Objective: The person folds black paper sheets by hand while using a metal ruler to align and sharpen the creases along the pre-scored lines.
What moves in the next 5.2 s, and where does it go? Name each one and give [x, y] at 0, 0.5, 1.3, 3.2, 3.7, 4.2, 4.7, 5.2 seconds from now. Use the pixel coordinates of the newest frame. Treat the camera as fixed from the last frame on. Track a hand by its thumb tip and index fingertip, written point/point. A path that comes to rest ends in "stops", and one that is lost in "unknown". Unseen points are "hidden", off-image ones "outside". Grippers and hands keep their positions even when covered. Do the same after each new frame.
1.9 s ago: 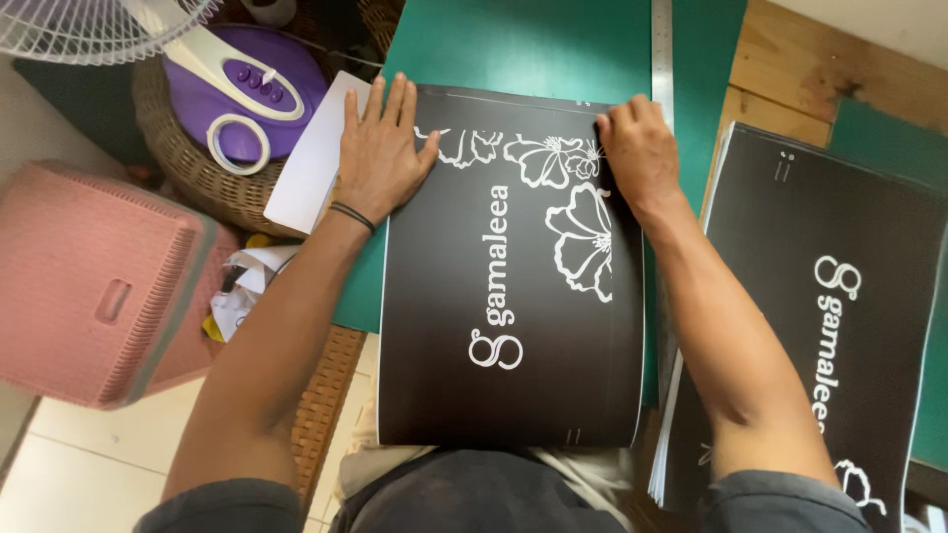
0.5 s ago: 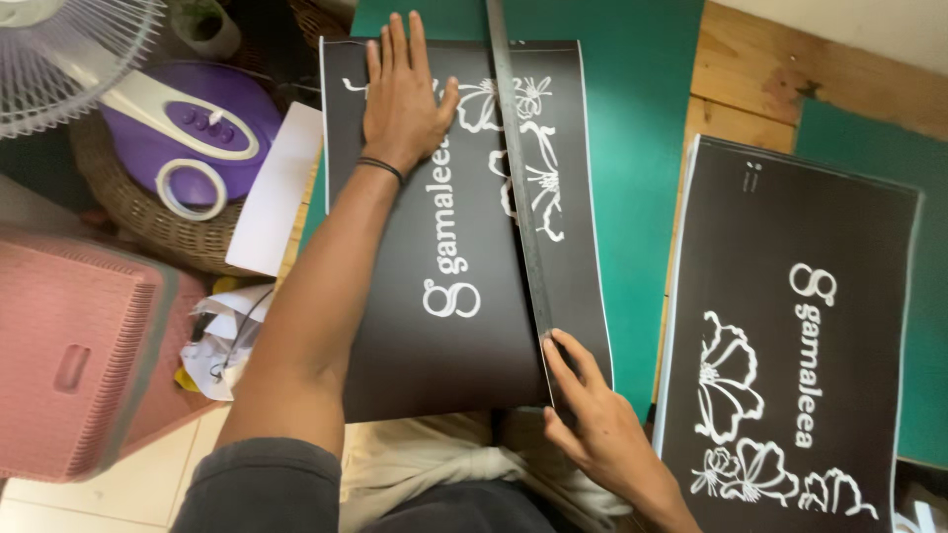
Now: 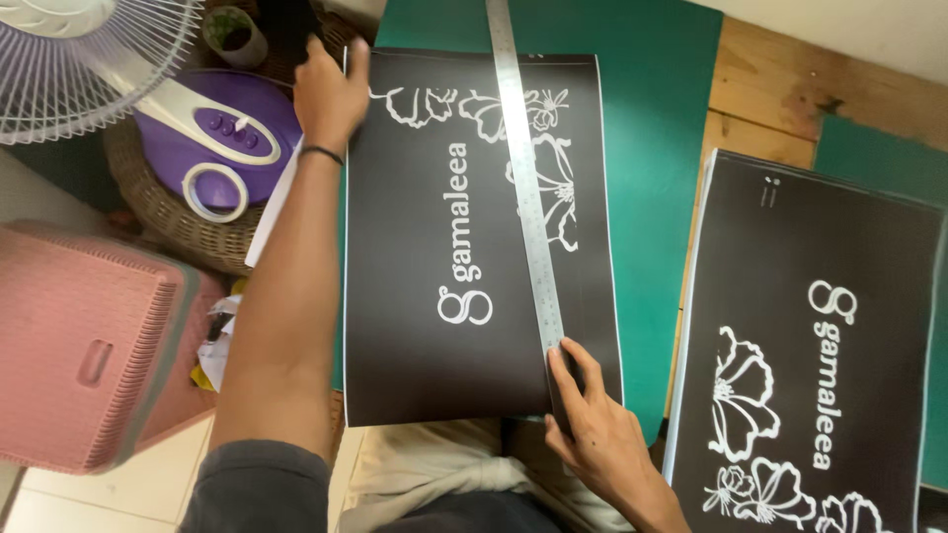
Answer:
black paper sheet with white floral print: [478, 237] [475, 227] [468, 224] [468, 224] [468, 224] [475, 226] [475, 245] [467, 261]
long metal ruler: [532, 215] [527, 213] [521, 210] [494, 249] [493, 249] [495, 246] [506, 262] [501, 269]
left hand: [365, 42]/[339, 50] [341, 33]/[341, 65] [410, 54]/[395, 35] [500, 99]/[477, 99] [508, 100]/[475, 111] [501, 100]/[491, 104] [498, 263]/[503, 127] [493, 269]/[491, 125]
right hand: [552, 420]/[554, 349] [549, 414]/[548, 342] [548, 409]/[544, 337] [483, 395]/[518, 333] [480, 386]/[507, 333] [497, 370]/[506, 337] [535, 404]/[545, 352] [606, 336]/[578, 314]

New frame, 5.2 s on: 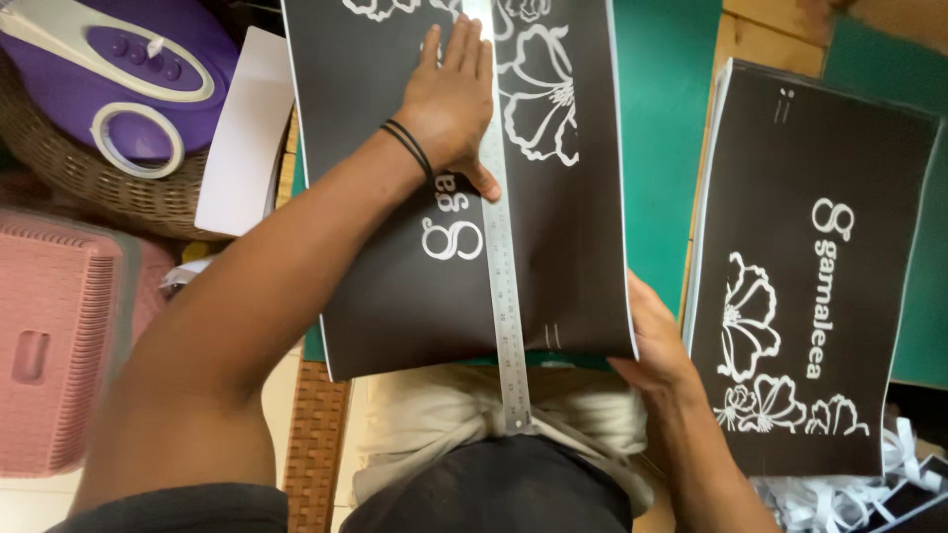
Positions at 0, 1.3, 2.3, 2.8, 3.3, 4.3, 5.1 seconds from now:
black paper sheet with white floral print: [465, 200] [458, 191] [452, 186] [444, 185] [433, 197] [502, 159] [457, 210]
long metal ruler: [496, 207] [491, 169] [488, 160] [498, 162] [547, 232] [656, 389] [511, 191]
right hand: [610, 273]/[579, 251] [540, 18]/[518, 27] [540, 7]/[503, 27] [572, 196]/[505, 154] [520, 363]/[521, 255] [646, 352]/[648, 303] [522, 341]/[532, 289]

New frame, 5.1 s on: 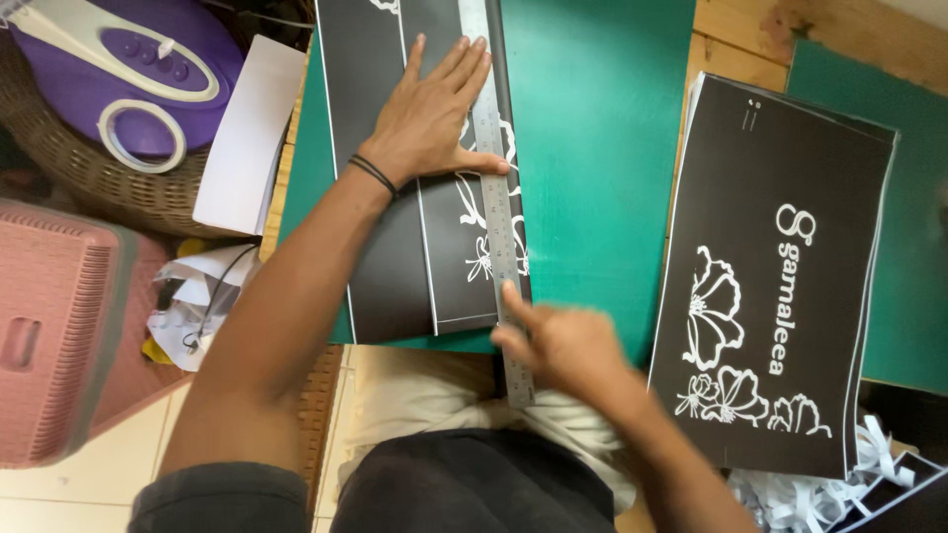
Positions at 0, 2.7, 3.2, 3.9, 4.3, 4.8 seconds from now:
black paper sheet with white floral print: [444, 200] [435, 201] [441, 202] [442, 173] [485, 180] [614, 353]
long metal ruler: [495, 185] [490, 150] [499, 175] [599, 190] [567, 199] hidden
left hand: [508, 181]/[484, 52] [496, 194]/[450, 26] [505, 191]/[474, 24] [540, 321]/[564, 282] [565, 348]/[594, 296] [778, 319]/[883, 319]

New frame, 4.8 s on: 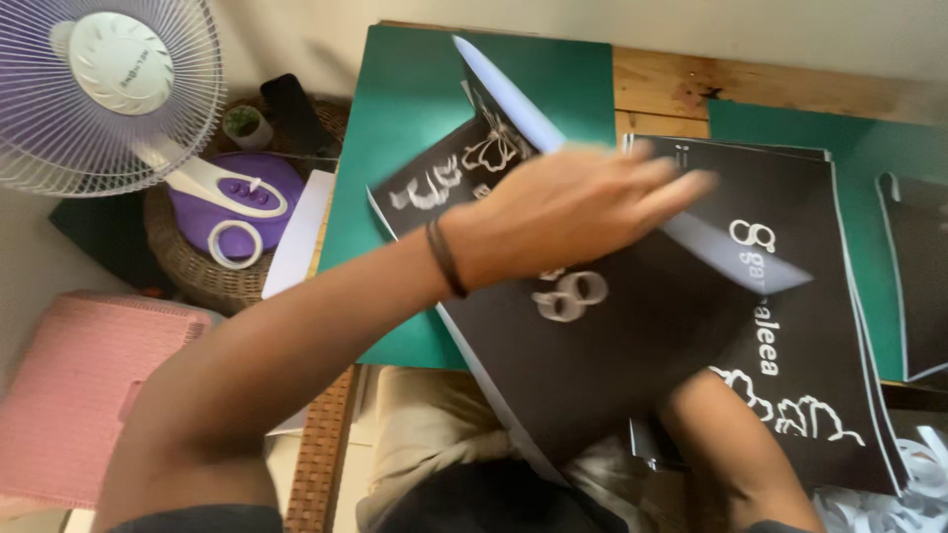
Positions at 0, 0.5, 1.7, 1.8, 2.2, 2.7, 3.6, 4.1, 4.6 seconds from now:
black paper sheet with white floral print: [578, 303] [558, 251] [501, 264] [498, 263] [456, 257] [450, 264] [441, 253] [455, 261] [450, 275]
left hand: [647, 203]/[706, 174] [442, 26]/[436, 24] [319, 98]/[304, 114] [319, 106]/[303, 114] [333, 106]/[320, 90] [374, 116]/[348, 73] [384, 117]/[399, 111] [435, 152]/[411, 109] [440, 155]/[418, 115]
right hand: [604, 221]/[556, 222] [716, 306]/[653, 300] [617, 362]/[604, 330] [613, 363]/[600, 333] [565, 318]/[574, 268] [436, 170]/[427, 127] [421, 139]/[414, 107] [500, 70]/[487, 67] [421, 251]/[413, 205]

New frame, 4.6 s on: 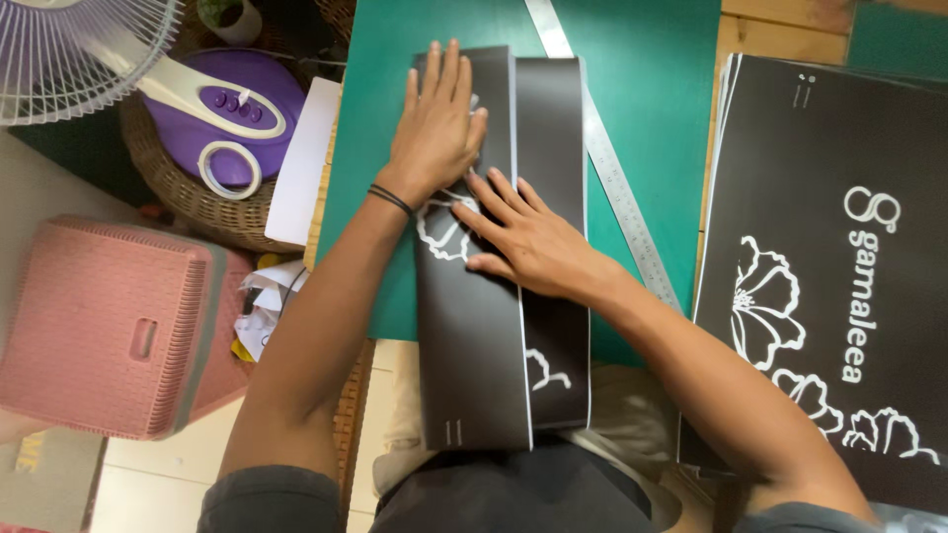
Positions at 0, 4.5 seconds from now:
black paper sheet with white floral print: [496, 281] [465, 204]
long metal ruler: [607, 166] [537, 235]
right hand: [464, 264]/[454, 202] [549, 324]/[546, 303]

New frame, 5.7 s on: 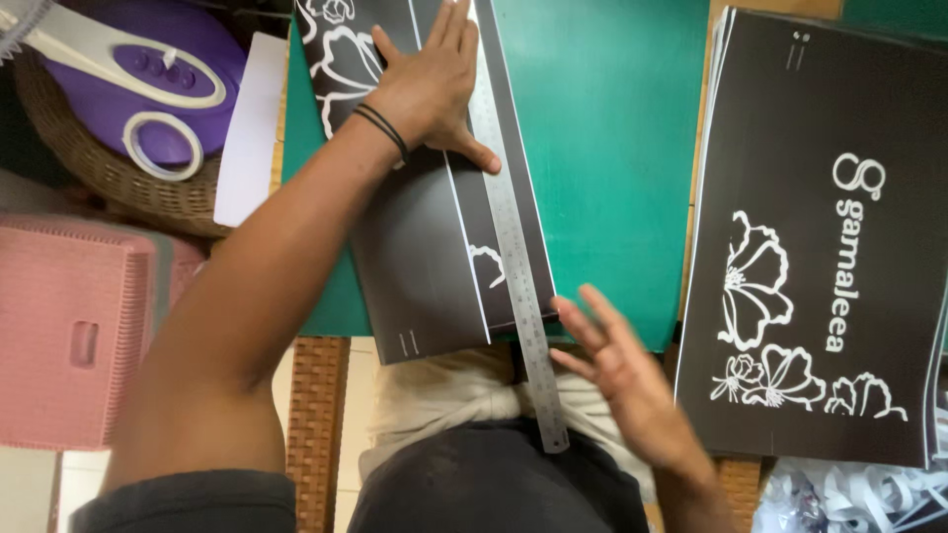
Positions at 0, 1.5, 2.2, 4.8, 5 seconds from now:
right hand: [606, 342]/[587, 287] [524, 135]/[518, 94] [503, 41]/[490, 9] unknown

